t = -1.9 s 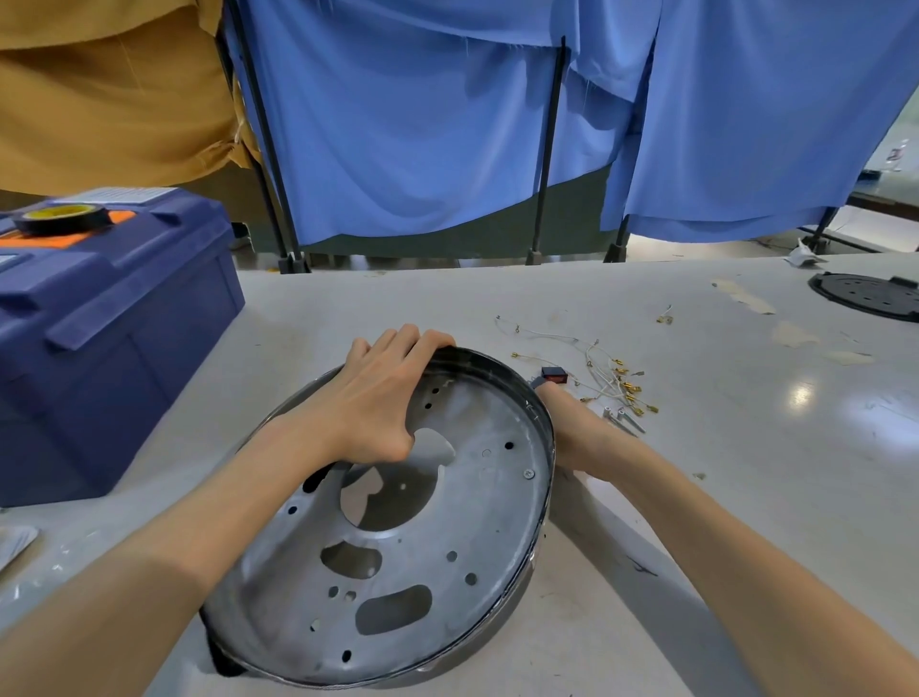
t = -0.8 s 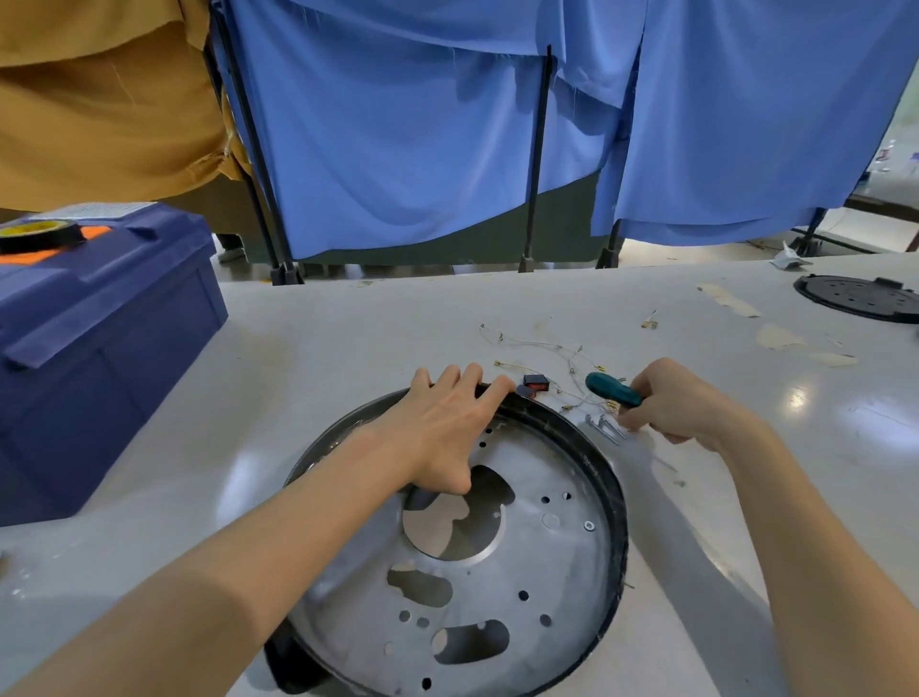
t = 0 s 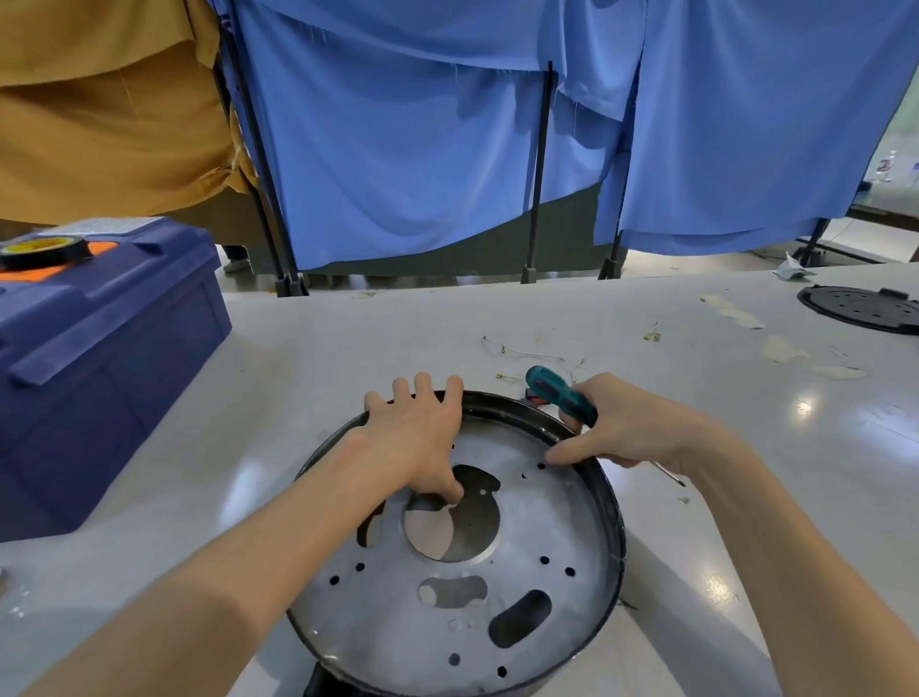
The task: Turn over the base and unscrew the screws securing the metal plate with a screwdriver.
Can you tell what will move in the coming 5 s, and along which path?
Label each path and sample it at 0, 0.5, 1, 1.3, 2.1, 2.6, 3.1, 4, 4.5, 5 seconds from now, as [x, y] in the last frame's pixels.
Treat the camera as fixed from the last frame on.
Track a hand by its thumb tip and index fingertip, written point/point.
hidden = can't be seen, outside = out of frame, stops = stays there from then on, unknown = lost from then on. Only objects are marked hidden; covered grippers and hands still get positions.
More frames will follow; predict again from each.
round black base with perforated metal plate: [457, 543] [469, 549] [484, 550] [510, 557] [523, 561] stops
teal-handled screwdriver: [569, 400] [580, 380] [574, 376] [569, 383] [644, 322] [585, 354] [582, 353] [531, 335] [508, 331] [507, 346]
left hand: [458, 496]/[452, 401] [482, 409]/[481, 399] [469, 413]/[443, 412] [443, 434]/[437, 414] [486, 419]/[479, 427] [484, 420]/[478, 428] [483, 419]/[477, 428] [501, 293]/[519, 265] [547, 294]/[528, 289] [506, 278]/[536, 279]
right hand: [542, 460]/[577, 437] [537, 431]/[574, 415] [523, 414]/[567, 409] [538, 427]/[567, 421] [638, 286]/[589, 326] [554, 340]/[551, 379] [549, 339]/[549, 382] [503, 337]/[514, 380] [488, 347]/[504, 359] [497, 386]/[498, 391]

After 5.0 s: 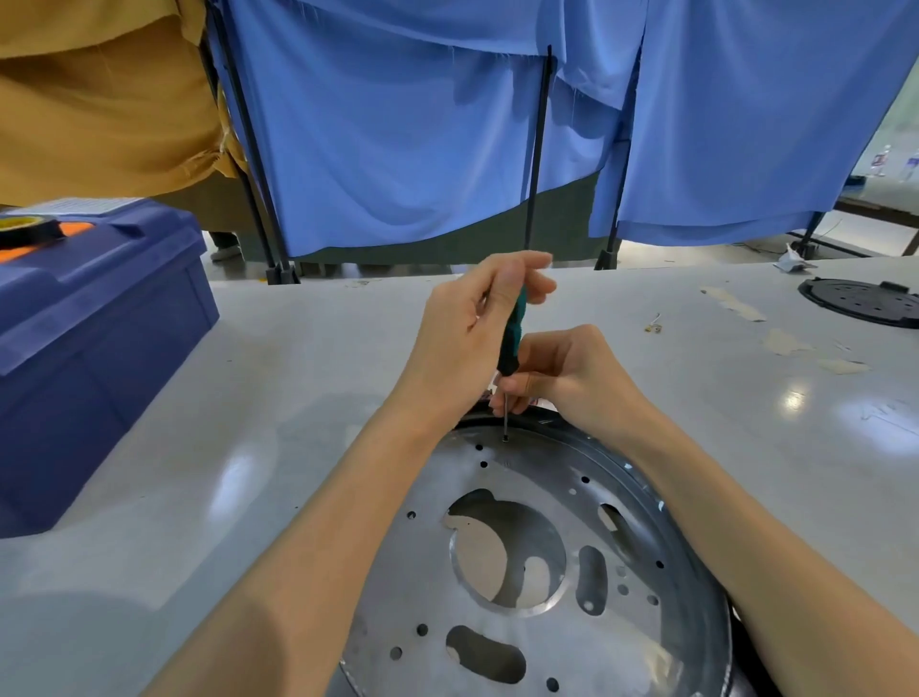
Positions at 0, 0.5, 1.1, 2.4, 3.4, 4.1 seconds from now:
left hand: [513, 263]/[544, 264] [501, 271]/[541, 260] [502, 279]/[509, 275] [526, 280]/[518, 271] [526, 279]/[527, 272] [500, 272]/[522, 268]
right hand: [499, 379]/[500, 384] [495, 346]/[494, 341] [507, 352]/[486, 350] [494, 360]/[490, 361] [489, 358]/[486, 357] [506, 359]/[487, 356]

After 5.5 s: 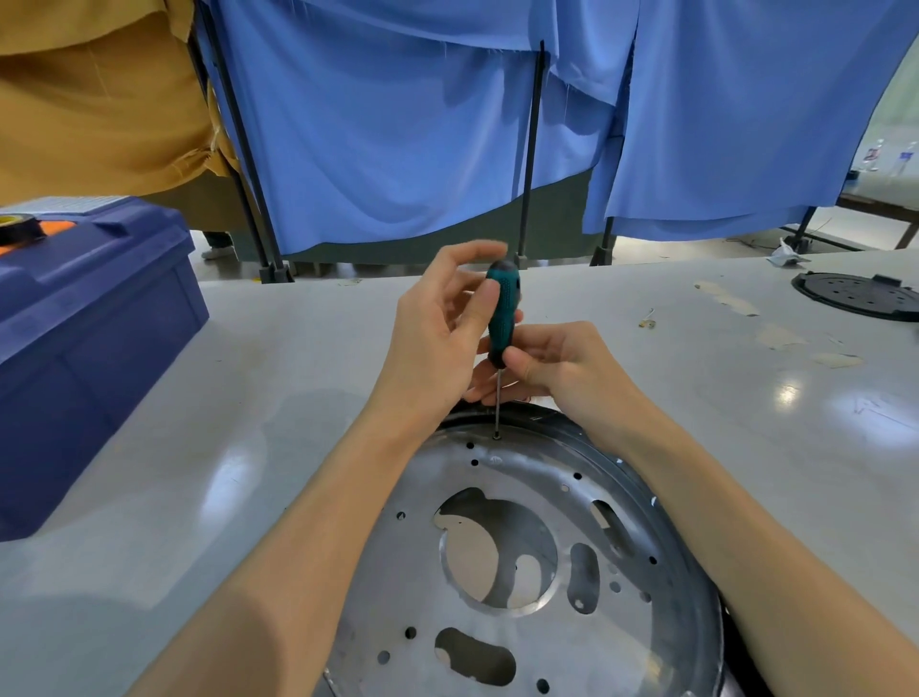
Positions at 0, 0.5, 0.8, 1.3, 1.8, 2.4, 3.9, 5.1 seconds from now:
left hand: [495, 281]/[508, 247] [506, 275]/[511, 252] [502, 273]/[512, 268] [520, 279]/[520, 259] [504, 279]/[515, 253] [492, 260]/[524, 258] [516, 277]/[524, 246] [512, 284]/[523, 244]
right hand: [502, 352]/[479, 348] [486, 359]/[482, 347] [495, 360]/[482, 354] [481, 360]/[482, 348] [488, 354]/[484, 343] stops

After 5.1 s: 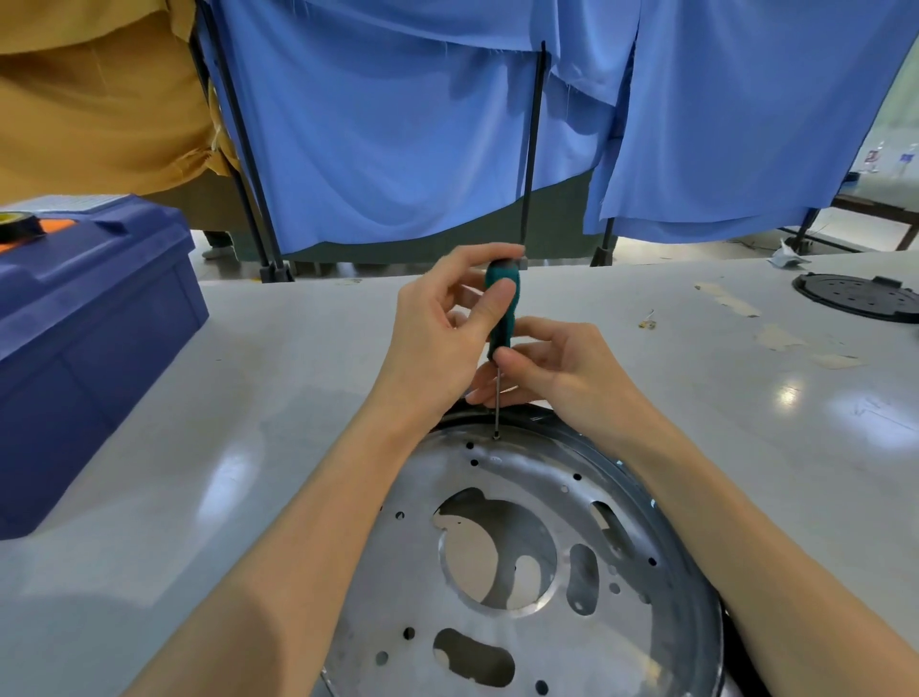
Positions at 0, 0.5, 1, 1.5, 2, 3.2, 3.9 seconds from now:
left hand: [512, 283]/[523, 244] [530, 282]/[528, 254] [525, 275]/[491, 281] [518, 282]/[511, 273] [494, 264]/[516, 265] [513, 278]/[526, 259] [521, 283]/[532, 262]

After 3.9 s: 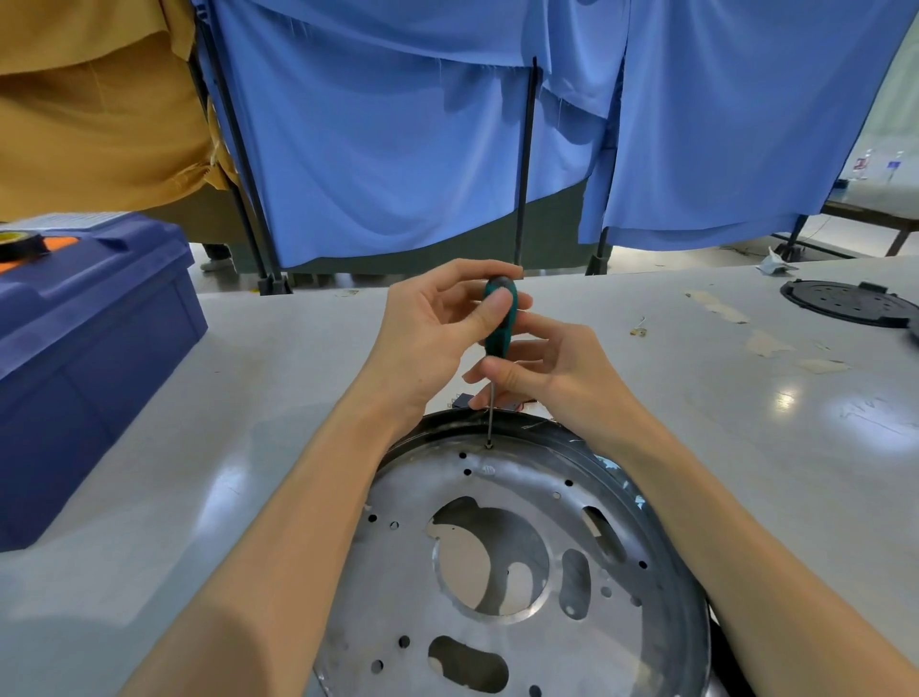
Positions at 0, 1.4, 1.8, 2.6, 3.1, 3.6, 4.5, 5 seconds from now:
teal-handled screwdriver: [497, 332] [495, 331] [497, 333] [492, 335] [492, 333] [497, 330] [497, 325] [595, 280]
left hand: [508, 295]/[518, 275] [497, 288]/[515, 272] [509, 291]/[521, 266] [514, 293]/[521, 269] [486, 281]/[515, 266] [505, 293]/[517, 269] [519, 322]/[508, 262] [499, 411]/[492, 404]
right hand: [481, 362]/[479, 336] [483, 363]/[483, 347] [480, 361]/[478, 345] [485, 366]/[480, 352] [481, 363]/[473, 360] [489, 358]/[476, 354] [489, 363]/[478, 353] [572, 320]/[564, 311]

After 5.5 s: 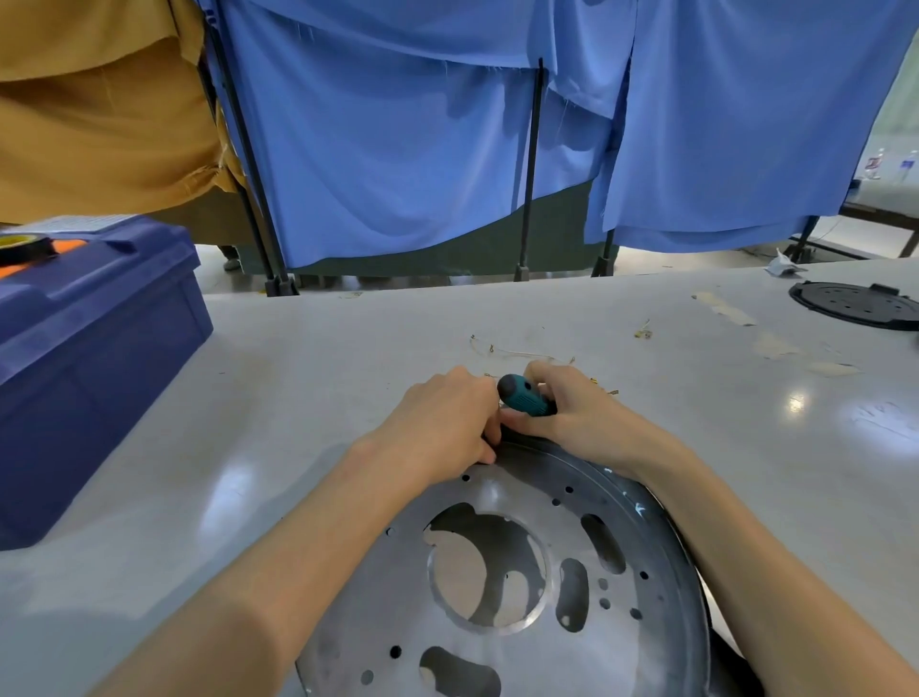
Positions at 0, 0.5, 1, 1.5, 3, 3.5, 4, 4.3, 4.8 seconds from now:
left hand: [493, 443]/[500, 425] [484, 425]/[495, 422] [487, 418]/[499, 424] [494, 419]/[508, 419] [491, 430]/[505, 434] [484, 429]/[501, 413] [479, 457]/[488, 450] [503, 435]/[494, 441] [508, 433]/[495, 437]
right hand: [496, 413]/[522, 408] [500, 416]/[525, 433] [503, 414]/[521, 436] [505, 414]/[529, 439] [509, 412]/[535, 436] [500, 409]/[537, 430] [506, 414]/[537, 437] [504, 413]/[530, 434] [501, 410]/[527, 429]

